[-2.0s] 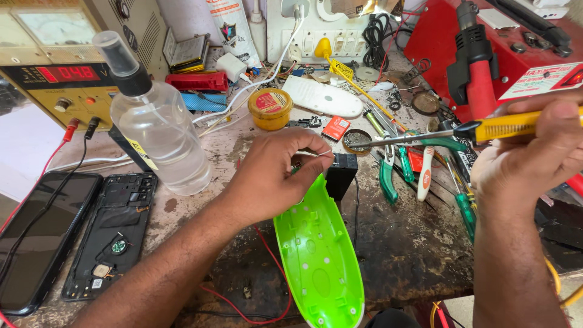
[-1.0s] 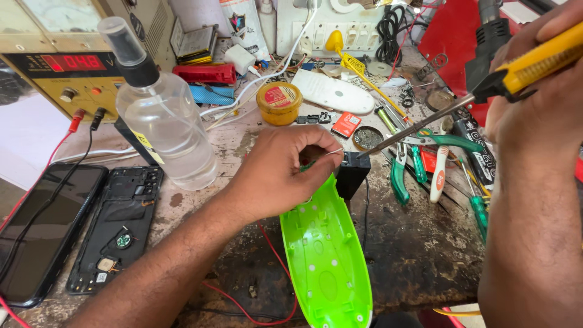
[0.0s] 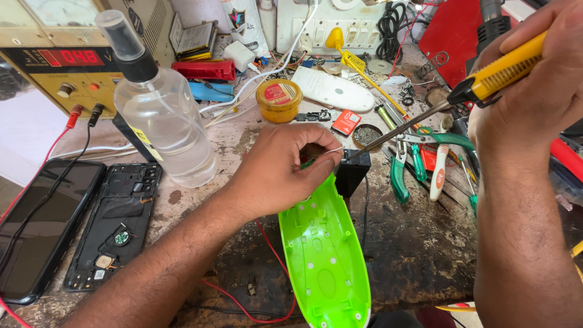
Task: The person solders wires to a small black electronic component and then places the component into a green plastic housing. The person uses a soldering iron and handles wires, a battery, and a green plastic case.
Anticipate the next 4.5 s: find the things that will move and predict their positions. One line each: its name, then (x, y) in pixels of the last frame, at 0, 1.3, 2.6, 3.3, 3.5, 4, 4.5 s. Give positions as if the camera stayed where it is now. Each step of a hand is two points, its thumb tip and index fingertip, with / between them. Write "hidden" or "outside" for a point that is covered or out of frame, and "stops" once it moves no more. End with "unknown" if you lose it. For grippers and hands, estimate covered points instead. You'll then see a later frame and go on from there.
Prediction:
yellow soldering iron: (483, 84) (474, 69) (480, 83) (484, 82) stops
right hand: (570, 41)/(508, 71) (538, 20)/(498, 66) (547, 46)/(504, 79) (557, 55)/(501, 87) (554, 55)/(499, 88) (554, 53)/(500, 85) (554, 54)/(501, 84)

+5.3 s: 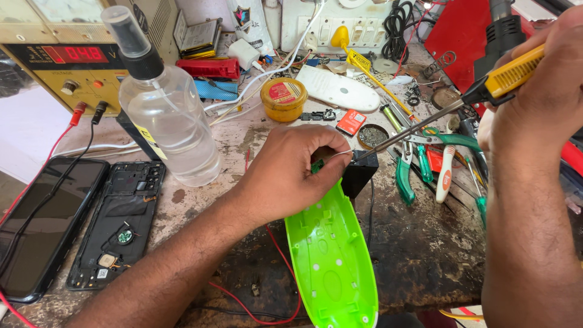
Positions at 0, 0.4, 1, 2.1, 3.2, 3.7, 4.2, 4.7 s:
yellow soldering iron: (496, 83) (498, 83) (493, 82) (497, 81) (406, 111) (406, 110) (404, 112) (401, 113)
thin white wire: (343, 153) (342, 153) (342, 154) (342, 154) (339, 153) (338, 153) (339, 153) (345, 167)
right hand: (570, 54)/(513, 84) (575, 55)/(516, 83) (568, 44)/(516, 81) (571, 53)/(512, 84) (358, 183)/(391, 133) stops

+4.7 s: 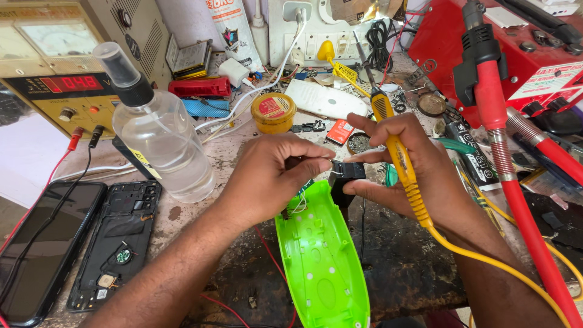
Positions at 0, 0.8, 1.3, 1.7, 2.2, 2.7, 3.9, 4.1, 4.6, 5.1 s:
yellow soldering iron: (386, 120) (406, 125) (429, 109) (514, 83) (460, 64) (430, 93) (498, 88) (507, 95) (487, 104) (481, 105)
left hand: (324, 167)/(327, 155) (330, 163)/(329, 157) (324, 164)/(323, 162) (325, 167)/(324, 165) (321, 172)/(321, 166) (321, 170)/(317, 165) (323, 170)/(320, 167) stops
right hand: (349, 187)/(375, 141) (367, 173)/(383, 121) (424, 128)/(429, 81) (571, 99)/(518, 86) (472, 38)/(462, 67) (431, 76)/(429, 87) (567, 62)/(512, 91) (570, 72)/(516, 98) (552, 91)/(503, 108) (540, 95)/(492, 109)

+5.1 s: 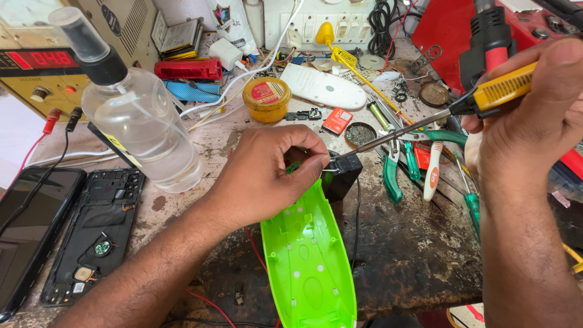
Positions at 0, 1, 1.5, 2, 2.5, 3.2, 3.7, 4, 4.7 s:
yellow soldering iron: (487, 96) (485, 94) (484, 93) (487, 93) (485, 93) (481, 91) (484, 90) (487, 89) (554, 70)
right hand: (554, 86)/(499, 100) (554, 82)/(497, 107) (553, 77)/(495, 106) (555, 80)/(497, 107) (554, 76)/(498, 105) (547, 73)/(492, 108) (552, 73)/(497, 109) (553, 70)/(498, 106) outside/(566, 72)

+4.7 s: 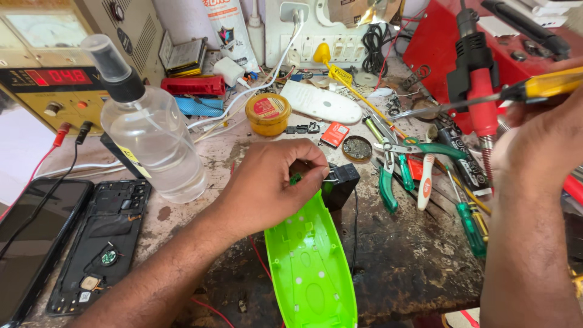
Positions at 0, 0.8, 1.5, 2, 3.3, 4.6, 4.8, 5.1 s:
yellow soldering iron: (533, 88) (464, 54) (451, 76) stops
black rectangular battery: (342, 185) (342, 185) (345, 180) (348, 177) (352, 180) (375, 218) (368, 245) (346, 261)
green plastic housing: (310, 264) (310, 264) (310, 264) (310, 264) (315, 259) (325, 274) (325, 270) (315, 252)
small green circuit board: (296, 178) (296, 178) (296, 178) (296, 178) (300, 184) (298, 211) (300, 213) (302, 204)
thin white wire: (329, 180) (329, 180) (331, 180) (331, 174) (331, 173) (324, 207) (324, 211) hidden
left hand: (322, 174)/(319, 169) (326, 177)/(319, 172) (324, 173)/(319, 171) (303, 176)/(303, 168) (265, 217)/(299, 162) (276, 274)/(327, 190) (284, 272)/(327, 189) (288, 262)/(329, 181)
right hand: outside/(545, 90) (443, 56)/(454, 53) (345, 193)/(338, 164) (350, 193)/(344, 161) (346, 206)/(345, 160) (384, 233)/(365, 177) (375, 261)/(369, 195) (351, 281)/(359, 236)

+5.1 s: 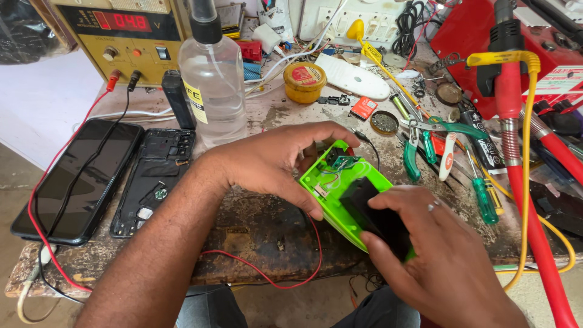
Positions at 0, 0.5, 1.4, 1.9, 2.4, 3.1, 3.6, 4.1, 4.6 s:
black rectangular battery: (375, 215) (373, 195) (392, 194) (377, 191) (378, 192) (346, 163) (345, 164) (349, 170) (350, 172)
green plastic housing: (353, 200) (357, 187) (368, 183) (365, 182) (366, 180) (347, 146) (347, 148) (352, 155) (353, 157)
small green circuit board: (342, 160) (338, 148) (348, 145) (343, 145) (342, 140) (358, 91) (365, 97) (389, 97) hidden
left hand: (315, 217)/(359, 149) (317, 206)/(353, 132) (330, 207)/(363, 126) (324, 202)/(357, 125) (319, 200)/(352, 123) (356, 160)/(340, 96) (357, 162)/(320, 87) (361, 169)/(341, 102) (363, 172)/(337, 105)
right hand: (371, 240)/(383, 200) (368, 221)/(378, 194) (396, 222)/(401, 195) (395, 228)/(390, 199) (392, 208)/(386, 174) (357, 173)/(373, 130) (378, 115)/(377, 84) (395, 108)/(386, 72) (387, 105)/(399, 99)

